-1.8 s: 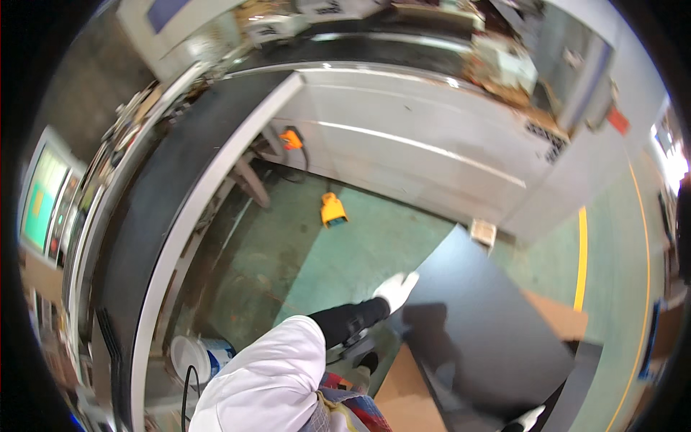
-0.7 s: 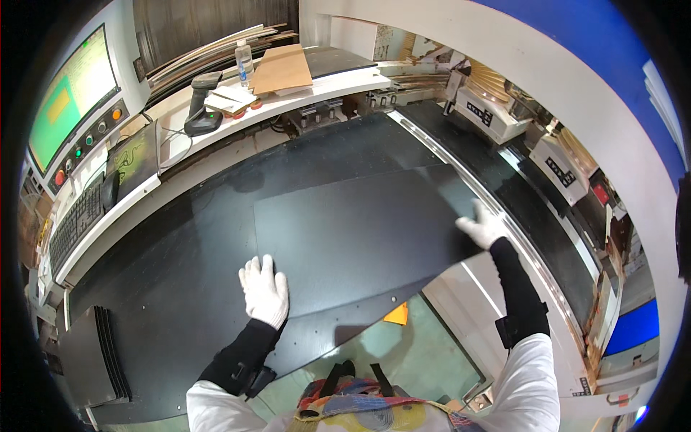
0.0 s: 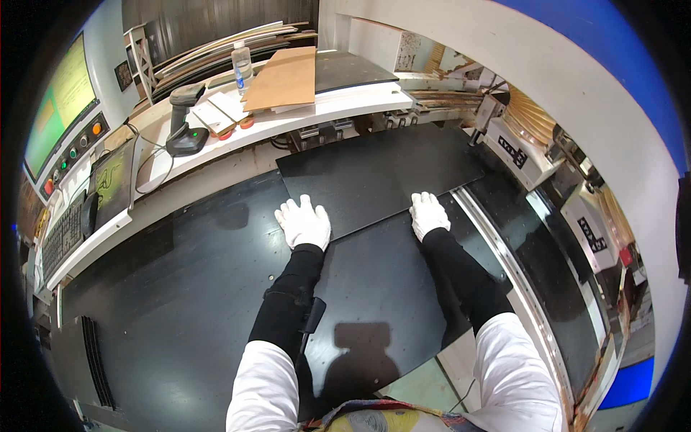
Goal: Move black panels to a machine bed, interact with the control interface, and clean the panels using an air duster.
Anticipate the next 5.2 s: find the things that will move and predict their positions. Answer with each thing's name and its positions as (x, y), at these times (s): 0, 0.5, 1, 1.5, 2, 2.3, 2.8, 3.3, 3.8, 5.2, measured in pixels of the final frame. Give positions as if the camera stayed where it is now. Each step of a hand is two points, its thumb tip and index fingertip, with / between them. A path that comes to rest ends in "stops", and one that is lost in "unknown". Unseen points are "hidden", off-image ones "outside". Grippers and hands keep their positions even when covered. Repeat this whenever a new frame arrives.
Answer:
black panel: (383, 178) (408, 162) (389, 164) (391, 163) (378, 164) (385, 181) (384, 288) hidden hidden hidden
left hand: (317, 208)/(303, 198) (341, 194)/(328, 184) (347, 192)/(335, 183) (350, 193)/(336, 181) (348, 187)/(333, 179) (361, 231)/(346, 222) outside/(275, 430) outside outside (88, 394)/(76, 383)
right hand: (413, 208)/(417, 202) (430, 198)/(434, 189) (437, 196)/(438, 184) (439, 199)/(440, 184) (437, 193)/(437, 180) (452, 203)/(453, 199) (304, 419)/(289, 410) outside unknown

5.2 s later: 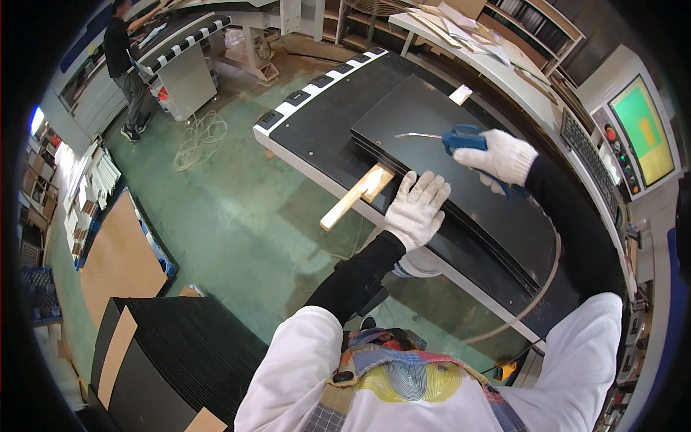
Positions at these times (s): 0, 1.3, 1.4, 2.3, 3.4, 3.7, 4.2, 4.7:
stack of black panels: (459, 184) (459, 184) (459, 184) (459, 184) (459, 184) (459, 184) (459, 184) (483, 192)
blue air duster gun: (470, 143) (537, 205) (537, 218) (585, 258) (523, 230) (370, 196) (347, 203) (327, 210)
left hand: (440, 215)/(446, 187) (433, 216)/(444, 188) (433, 216)/(444, 187) (419, 209)/(433, 182) (409, 243)/(412, 216) (355, 310)/(353, 304) (416, 114)/(407, 102) (402, 105)/(369, 111)
right hand: (457, 158)/(480, 173) (529, 219)/(550, 233) (528, 234)/(550, 248) (574, 271)/(584, 288) (508, 232)/(501, 239) (360, 201)/(363, 186) (532, 224)/(537, 219) (543, 256)/(538, 273)

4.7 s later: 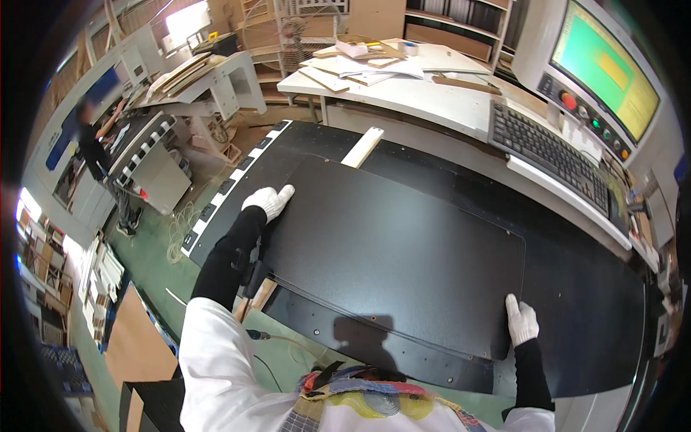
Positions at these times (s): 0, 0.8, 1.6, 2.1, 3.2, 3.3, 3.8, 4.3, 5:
stack of black panels: (394, 257) (415, 257) (463, 269) (425, 229) outside outside outside outside hidden
left hand: (292, 186)/(272, 200) (318, 164)/(301, 185) (342, 249)/(330, 210) (332, 234)/(327, 219) unknown
right hand: (511, 296)/(513, 312) (563, 295)/(539, 304) (615, 333)/(606, 317) (524, 190)/(510, 184) (202, 348)/(210, 327) (187, 361)/(196, 342) (148, 415)/(158, 396) (128, 420)/(144, 408) unknown

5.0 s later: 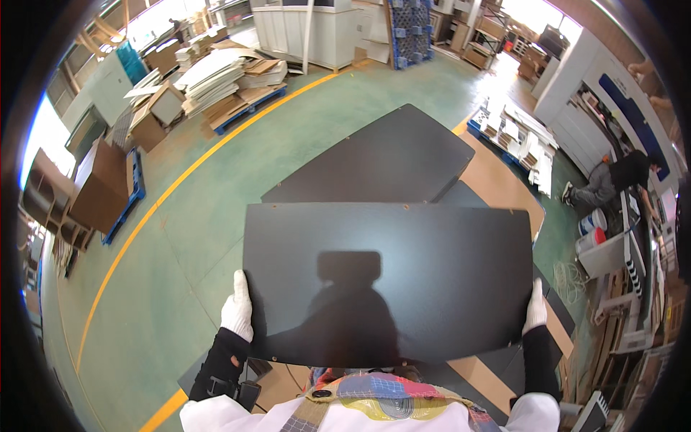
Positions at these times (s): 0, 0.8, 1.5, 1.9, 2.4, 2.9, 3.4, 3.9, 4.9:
stack of black panels: (389, 281) (369, 220) (361, 214) (369, 160) (375, 168) (364, 186) (352, 200) (372, 183) (375, 184)
left hand: (236, 268)/(259, 290) (229, 248)/(248, 262) (231, 211)/(242, 215) (251, 171)/(264, 172) (259, 179)/(269, 183) (262, 186)/(270, 191) (242, 191)/(236, 209) (343, 135)/(329, 137) (330, 149)/(316, 156)
right hand: (541, 278)/(523, 283) (491, 212)/(498, 215) (446, 216)/(450, 217) (457, 146)/(454, 147) (451, 157)/(447, 157) (461, 154)/(467, 174) (419, 203)/(416, 230) (404, 215)/(412, 236) (460, 184)/(459, 177)

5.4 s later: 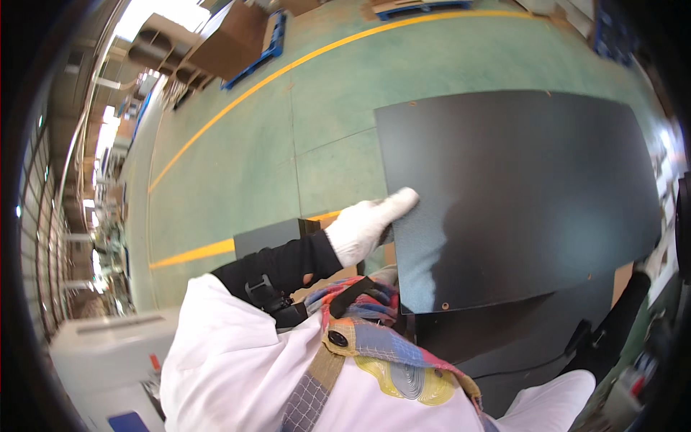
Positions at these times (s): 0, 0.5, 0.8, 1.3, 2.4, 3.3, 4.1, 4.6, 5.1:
stack of black panels: (524, 200) (555, 177) (529, 175) (529, 177) (497, 183) (532, 179) (522, 153) (531, 170) (562, 221)
left hand: (403, 192)/(413, 207) (442, 204)/(412, 211) (445, 210)/(404, 219) (413, 105)/(403, 113) (416, 113)/(401, 118) (498, 100)/(479, 91) (488, 50)/(517, 63) (538, 77)/(524, 80) (512, 205)/(528, 177)

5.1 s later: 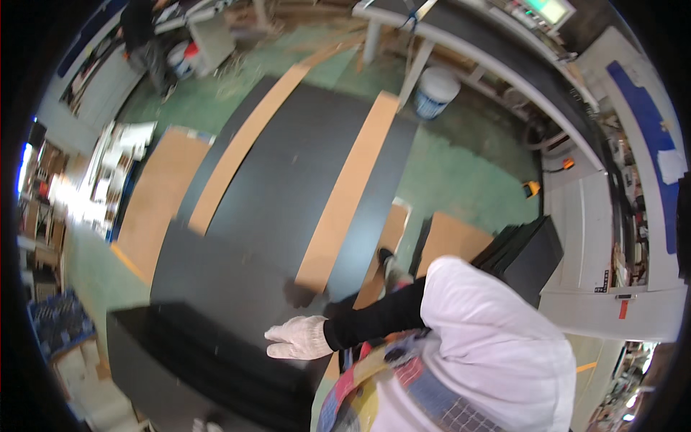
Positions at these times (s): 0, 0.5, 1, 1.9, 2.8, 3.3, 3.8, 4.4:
black panel: hidden (573, 100) (573, 100) (573, 100) (570, 92) (537, 84) (498, 36) (489, 30)
left hand: (214, 427)/(200, 422) (389, 244)/(387, 245) (429, 151)/(417, 160) (540, 96)/(542, 92) (551, 107)/(552, 108) (492, 77)/(486, 75) (445, 24)/(446, 24) (430, 30)/(427, 37)
right hand: (272, 352)/(273, 335) (424, 160)/(415, 163) (489, 153)/(487, 156) (554, 115)/(557, 112) (561, 125)/(563, 123) (556, 117)/(560, 116) (516, 79)/(520, 76) (483, 50)/(487, 52)

